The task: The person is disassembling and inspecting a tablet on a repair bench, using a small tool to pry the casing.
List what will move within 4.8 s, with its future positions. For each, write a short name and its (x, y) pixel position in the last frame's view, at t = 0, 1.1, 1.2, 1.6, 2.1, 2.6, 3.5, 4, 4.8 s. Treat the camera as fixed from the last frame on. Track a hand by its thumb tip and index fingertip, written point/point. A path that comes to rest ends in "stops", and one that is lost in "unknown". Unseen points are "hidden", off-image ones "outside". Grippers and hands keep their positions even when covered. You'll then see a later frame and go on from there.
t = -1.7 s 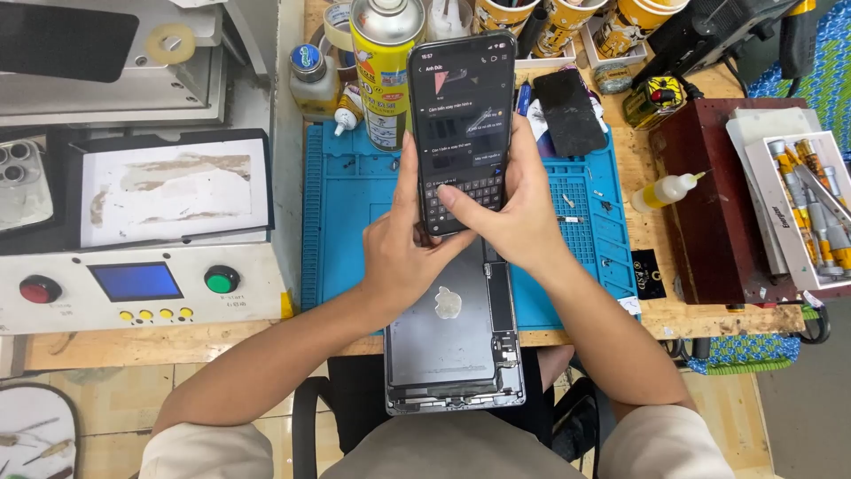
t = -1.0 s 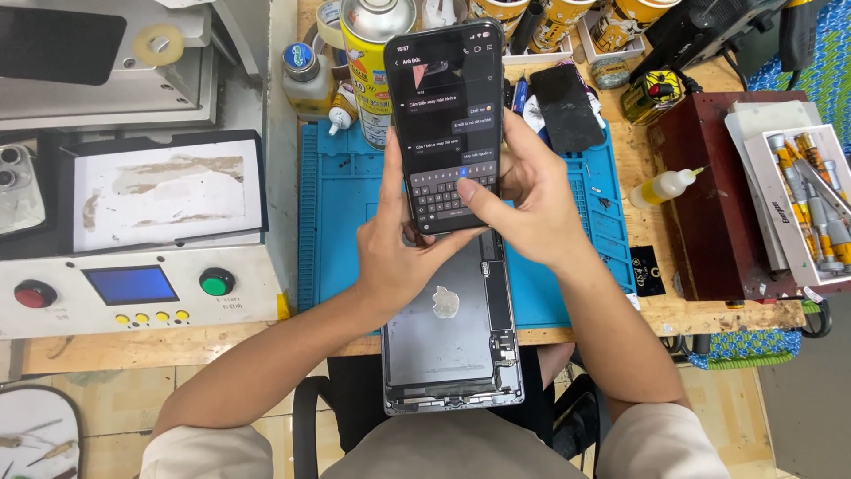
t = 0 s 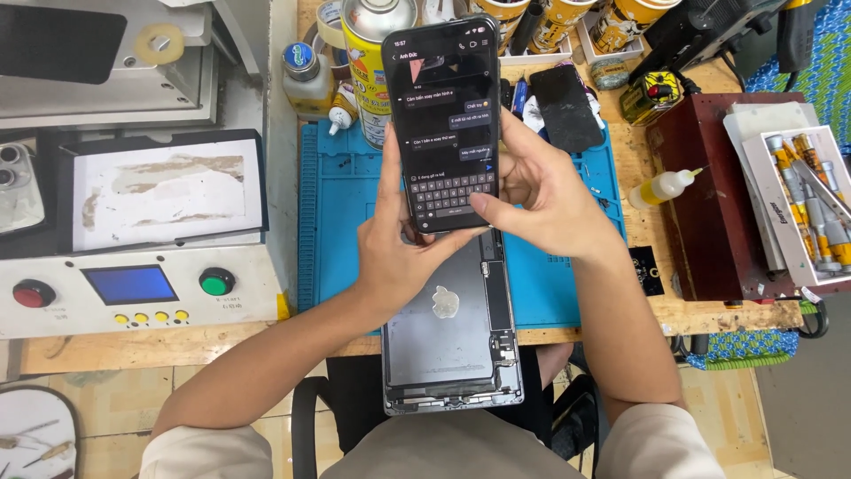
black smartphone: (443, 125) (446, 125) (444, 126) (450, 127) (449, 126) (451, 126) (455, 129) (449, 129) (474, 139)
left hand: (477, 227)/(382, 134) (471, 220)/(387, 137) (470, 222)/(385, 137) (463, 221)/(389, 138) (464, 220)/(389, 137) (466, 221)/(391, 138) (478, 227)/(394, 135) (479, 227)/(387, 130) (484, 235)/(411, 145)
right hand: (469, 195)/(467, 97) (447, 206)/(467, 90) (445, 208)/(465, 92) (428, 208)/(463, 98) (435, 210)/(463, 101) (430, 204)/(461, 100) (468, 161)/(466, 116) (491, 146)/(467, 105) (523, 128)/(507, 150)

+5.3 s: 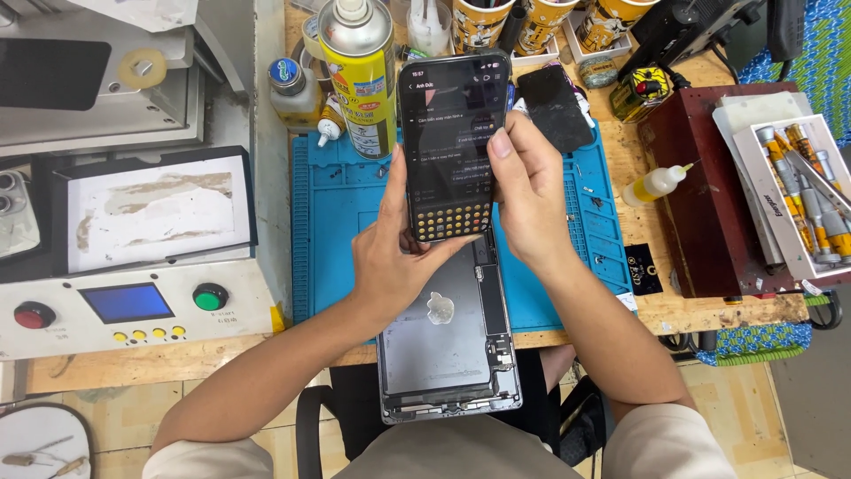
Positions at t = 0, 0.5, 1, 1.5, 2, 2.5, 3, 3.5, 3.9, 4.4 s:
black smartphone: (452, 146) (448, 143) (443, 138) (425, 127) (425, 131) (428, 132) (421, 130) (418, 130) (417, 131) (424, 134)
left hand: (471, 239)/(393, 154) (474, 236)/(386, 147) (472, 232)/(383, 142) (447, 226)/(360, 144) (456, 229)/(361, 142) (459, 232)/(363, 143) (460, 232)/(356, 140) (458, 232)/(354, 141) (457, 232)/(355, 147) (455, 229)/(364, 149)
right hand: (496, 133)/(483, 155) (517, 128)/(469, 119) (512, 122)/(466, 131) (429, 230)/(455, 104) (438, 200)/(460, 100) (445, 186)/(465, 105) (458, 183)/(469, 99) (460, 179)/(471, 97) (434, 202)/(457, 98) (421, 210)/(460, 101)

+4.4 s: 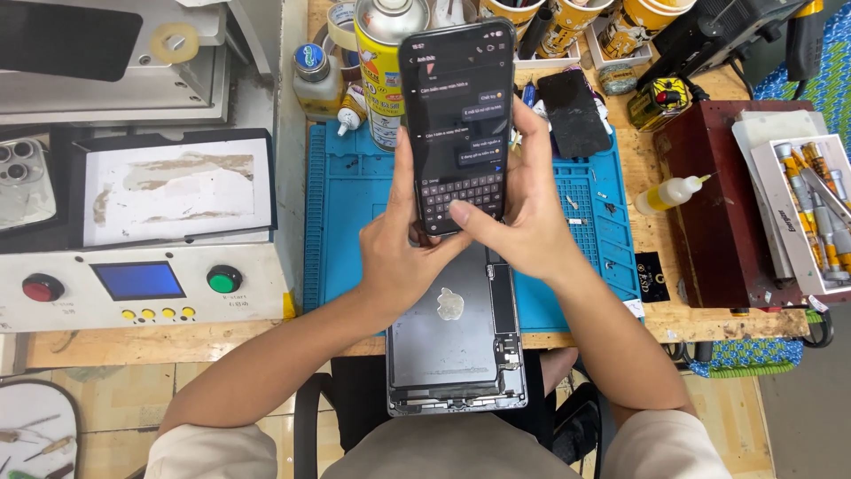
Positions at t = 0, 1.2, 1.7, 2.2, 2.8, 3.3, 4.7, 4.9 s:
black smartphone: (457, 128) (471, 139) (451, 122) (457, 124) (449, 120) stops
left hand: (477, 225)/(395, 139) (478, 232)/(411, 156) (477, 220)/(389, 130) (463, 219)/(397, 141) (483, 222)/(385, 126) (475, 220)/(391, 135) (479, 223)/(384, 133) (482, 226)/(383, 133)
right hand: (453, 203)/(498, 97) (453, 189)/(507, 115) (455, 195)/(488, 91) (431, 223)/(502, 90) (495, 173)/(506, 89) (453, 198)/(490, 89) (491, 195)/(504, 91) (490, 193)/(502, 92)

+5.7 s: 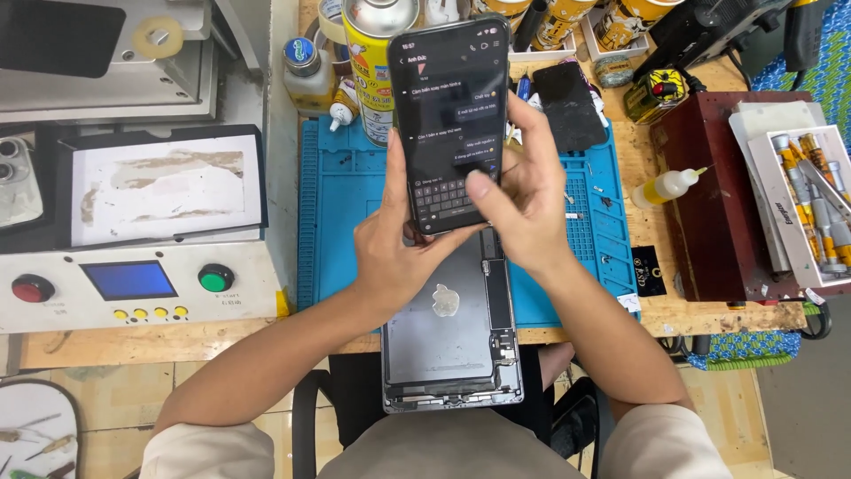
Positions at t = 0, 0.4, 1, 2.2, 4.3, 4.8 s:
black smartphone: (449, 126) (445, 123) (469, 134) (476, 113) hidden hidden
left hand: (476, 223)/(387, 143) (477, 228)/(380, 136) (480, 228)/(405, 149) (476, 222)/(408, 142) (460, 243)/(475, 227) (461, 240)/(455, 231)
right hand: (470, 176)/(495, 97) (496, 166)/(502, 92) (472, 173)/(511, 119) (442, 173)/(492, 77) unknown

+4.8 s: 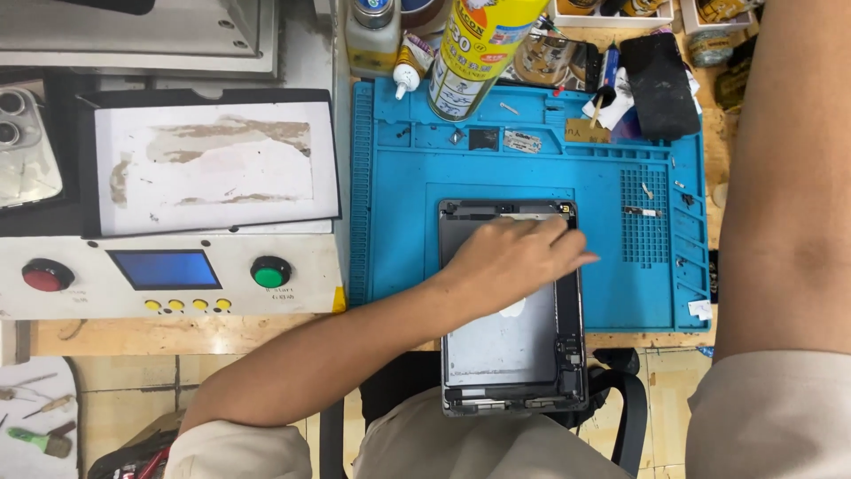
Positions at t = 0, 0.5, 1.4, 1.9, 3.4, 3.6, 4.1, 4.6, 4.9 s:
opened gray iPad casing: (512, 305) (512, 305) (522, 314) (589, 317) outside outside outside outside outside
left hand: (581, 253)/(572, 240) (476, 169)/(478, 157) (420, 190)/(414, 167) (521, 337)/(509, 261) outside outside outside outside outside

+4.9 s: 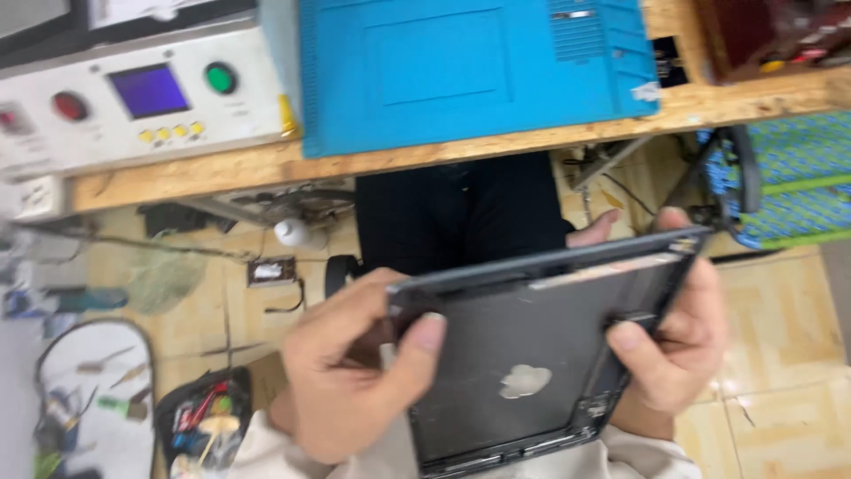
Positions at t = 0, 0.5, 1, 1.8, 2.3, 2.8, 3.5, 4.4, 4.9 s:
opened gray iPad casing: (535, 359) (492, 364) (501, 368) (489, 387) (482, 379) (502, 369) (495, 359) (473, 309) (491, 275)
left hand: (437, 320)/(429, 313) (373, 304)/(368, 301) (392, 323)/(387, 303) (396, 424)/(423, 371) (362, 423)/(374, 349) (380, 321)/(369, 344) (390, 337)/(375, 347) (378, 264)/(377, 265) (410, 216)/(414, 207)
right hand: (625, 325)/(678, 228) (584, 363)/(636, 276) (584, 365)/(632, 277) (583, 349)/(606, 259) (591, 356)/(615, 261) (598, 371)/(624, 274) (579, 323)/(598, 239) (546, 288)/(573, 207) (555, 243)/(571, 180)

